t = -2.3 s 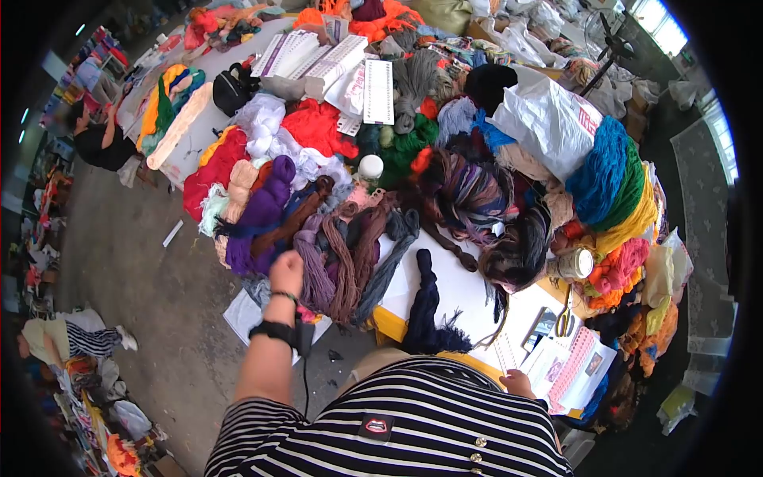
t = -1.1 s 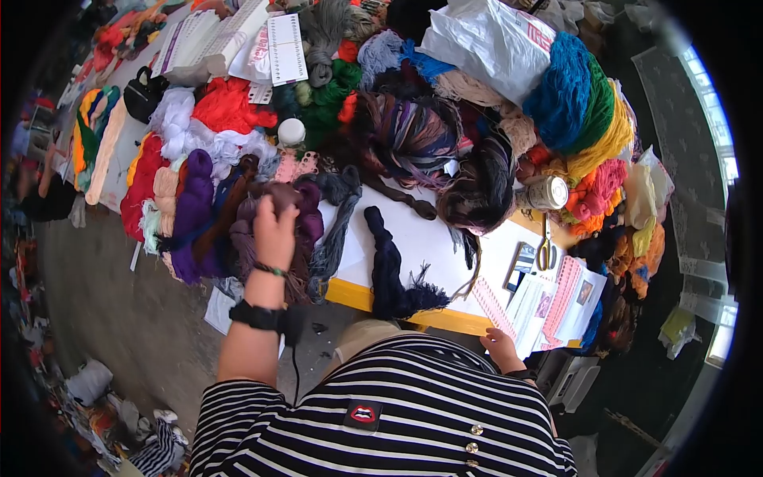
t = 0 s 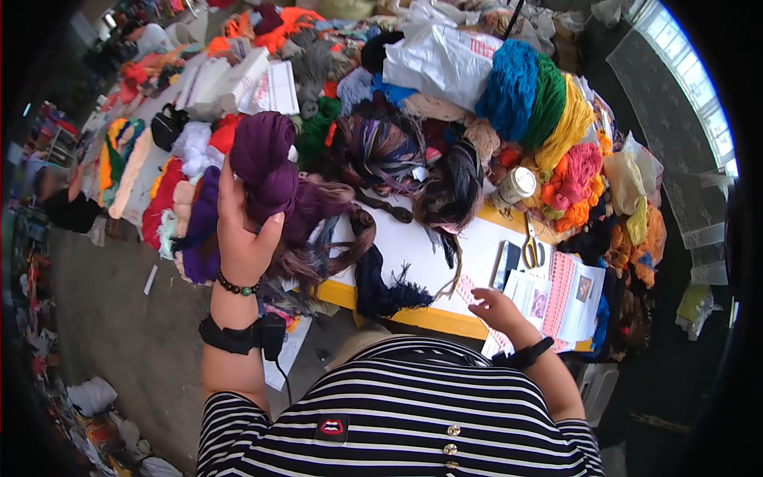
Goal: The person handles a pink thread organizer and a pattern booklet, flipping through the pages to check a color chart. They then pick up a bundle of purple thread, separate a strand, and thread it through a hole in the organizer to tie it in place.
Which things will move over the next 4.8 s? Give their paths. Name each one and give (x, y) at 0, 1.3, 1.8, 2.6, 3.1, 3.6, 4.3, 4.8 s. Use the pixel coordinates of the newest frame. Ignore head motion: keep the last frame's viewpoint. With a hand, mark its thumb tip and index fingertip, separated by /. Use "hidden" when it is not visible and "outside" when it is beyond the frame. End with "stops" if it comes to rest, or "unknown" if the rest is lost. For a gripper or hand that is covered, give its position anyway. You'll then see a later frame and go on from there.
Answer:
dark purple thread skein: (267, 167) (406, 307) (505, 337) (545, 435) outside outside outside (477, 426)
left hand: (278, 210)/(239, 154) (311, 301)/(292, 223) (475, 360)/(474, 315) (520, 441)/(539, 426) outside outside (382, 457)/(380, 441) (445, 437)/(443, 416)
right hand: (471, 308)/(474, 293) (392, 303)/(382, 278) (512, 332)/(497, 323) (547, 434)/(548, 415) outside outside outside (474, 425)/(466, 422)

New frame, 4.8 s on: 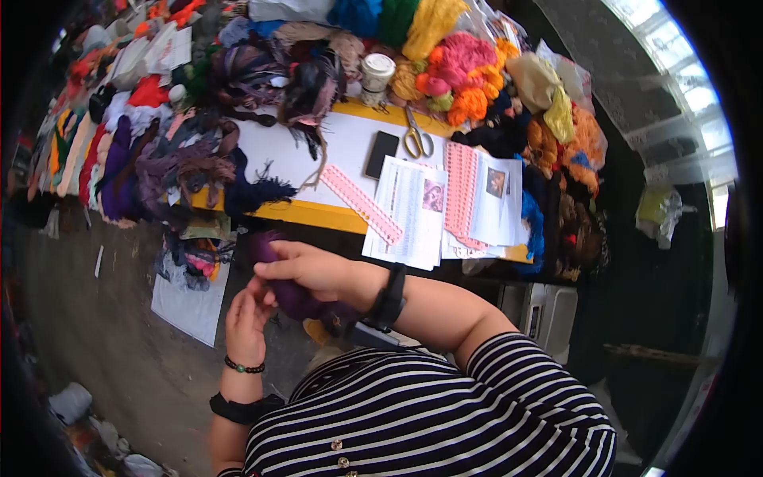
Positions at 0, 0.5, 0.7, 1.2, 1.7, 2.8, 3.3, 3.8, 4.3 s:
dark purple thread skein: (284, 284) (287, 259) (282, 277) (327, 286) (280, 282) (175, 231) (177, 209) (184, 221) (185, 207)
left hand: (248, 300)/(258, 282) (305, 287)/(310, 280) (240, 250)/(269, 236) (282, 265)/(328, 261) (221, 283)/(249, 248) (215, 221)/(213, 124) (237, 203)/(249, 130) (255, 210)/(258, 143) (242, 167)/(259, 147)
right hand: (258, 266)/(256, 268) (296, 253)/(274, 262) (316, 311)/(310, 323) (323, 313)/(327, 305) (376, 263)/(357, 246) (223, 188)/(206, 182) (261, 168)/(237, 181) (254, 189)/(240, 191) (269, 176)/(253, 179)

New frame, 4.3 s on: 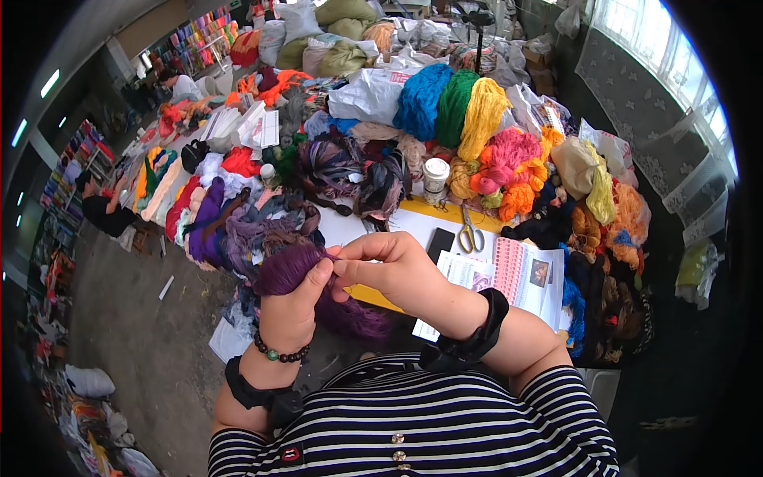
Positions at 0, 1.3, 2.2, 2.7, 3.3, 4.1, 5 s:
dark purple thread skein: (296, 274) (311, 277) (318, 269) (315, 271) (319, 265) (316, 259) (323, 267)
left hand: (326, 262)/(335, 251) (314, 259)/(330, 241) (343, 270)/(352, 243) (343, 269)/(352, 246) (354, 271)/(356, 237) (338, 267)/(346, 232) (358, 274)/(361, 239)
right hand: (339, 268)/(331, 268) (376, 226)/(367, 235) (356, 261)/(348, 264) (358, 260)/(349, 262) (350, 257)/(348, 264) (365, 242)/(357, 245) (357, 258)/(352, 264)

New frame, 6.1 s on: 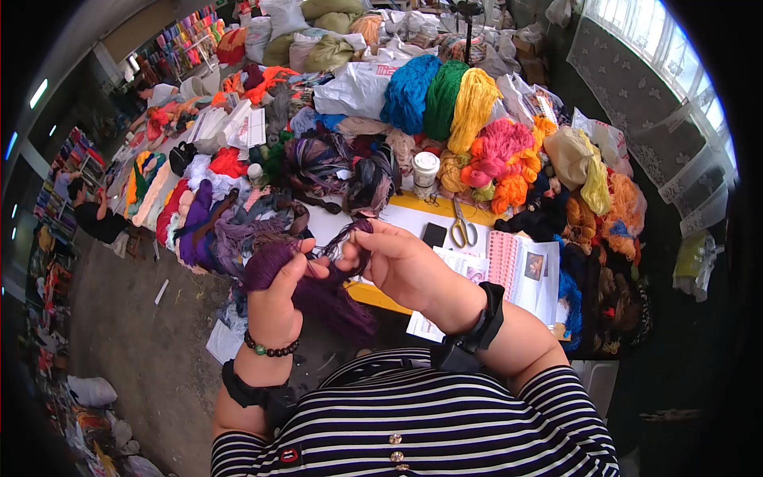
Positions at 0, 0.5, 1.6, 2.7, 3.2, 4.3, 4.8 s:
dark purple thread skein: (286, 274) (304, 273) (290, 299) (265, 360) (325, 356) (411, 284) (409, 284)
thin purple thread strand: (348, 234) (351, 249) (461, 247) (538, 267) (506, 274) (465, 263) (457, 266)
left hand: (304, 261)/(316, 250) (340, 273)/(343, 241) (203, 289)/(208, 284) (177, 358)/(178, 351) (295, 333)/(305, 324) (425, 286)/(429, 289) (426, 291)/(426, 288)
right hand: (355, 241)/(344, 241) (333, 262)/(333, 267) (506, 238)/(499, 235) (596, 220)/(594, 216) (504, 257)/(498, 250) (440, 289)/(438, 280) (435, 294)/(434, 287)

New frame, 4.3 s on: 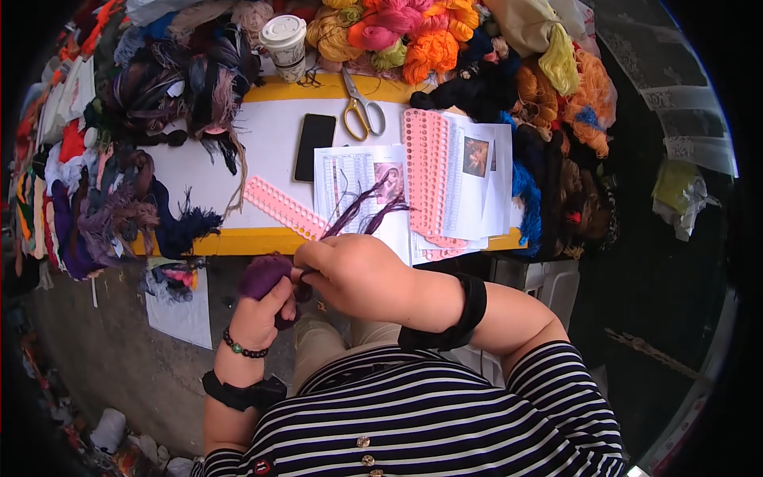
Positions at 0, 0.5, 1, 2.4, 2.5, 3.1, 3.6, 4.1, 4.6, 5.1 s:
dark purple thread skein: (265, 278) (262, 276) (268, 272) (225, 218) (227, 216) (230, 213) (216, 222) (213, 216) (206, 227) (178, 267)
thin purple thread strand: (355, 215) (341, 218) (346, 218) (339, 180) (340, 179) (335, 179) (337, 184) (335, 182) (323, 188) (322, 230)
pink perforated thread organizer: (290, 211) (290, 211) (290, 211) (284, 231) (287, 231) (280, 235) (277, 237) (282, 239) (265, 247) (243, 249)
left hand: (288, 277)/(299, 272) (293, 284)/(294, 272) (278, 276)/(286, 262) (243, 198)/(247, 194) (249, 198)/(249, 192) (251, 196)/(247, 188) (238, 207)/(232, 203) (229, 205)/(229, 195) (208, 223)/(218, 201) (175, 279)/(184, 241)
right hand: (314, 281)/(307, 266) (310, 284)/(304, 273) (399, 212)/(389, 213) (259, 188)/(264, 196) (260, 188)/(265, 199) (253, 190)/(264, 197) (260, 192)/(269, 192) (265, 193)/(271, 191) (256, 231)/(245, 218) (234, 255)/(233, 248)

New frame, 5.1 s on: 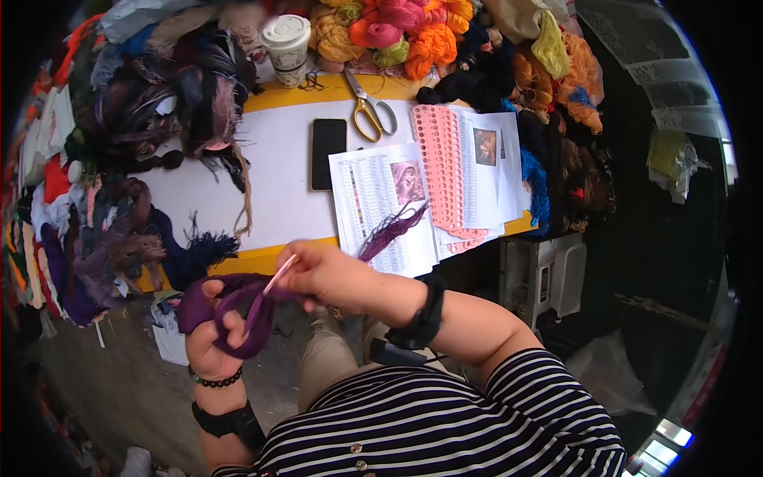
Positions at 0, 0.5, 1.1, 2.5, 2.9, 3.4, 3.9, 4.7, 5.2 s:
dark purple thread skein: (217, 308) (152, 382) (126, 461) (311, 418) (329, 386) (319, 386) (286, 374) (252, 361) (262, 364)
thin purple thread strand: (376, 242) (243, 418) outside (438, 422) (440, 364) (436, 347) (429, 334) hidden hidden
pink perforated thread organizer: (281, 273) (200, 276) outside (525, 359) (496, 300) (492, 272) (503, 281) (379, 369) (354, 359)
left hand: (217, 323)/(217, 276) (239, 407)/(177, 281) outside/(116, 380) outside/(305, 456) (306, 463)/(320, 449) (301, 470)/(327, 446) (251, 405)/(265, 406) (294, 366)/(304, 342) (271, 348)/(279, 340)
right hand: (279, 283)/(274, 274) (256, 396)/(235, 344) outside (541, 354)/(541, 354) (509, 297)/(508, 290) (499, 274)/(500, 266) (517, 275)/(518, 270) (353, 352)/(370, 336) (307, 340)/(326, 324)

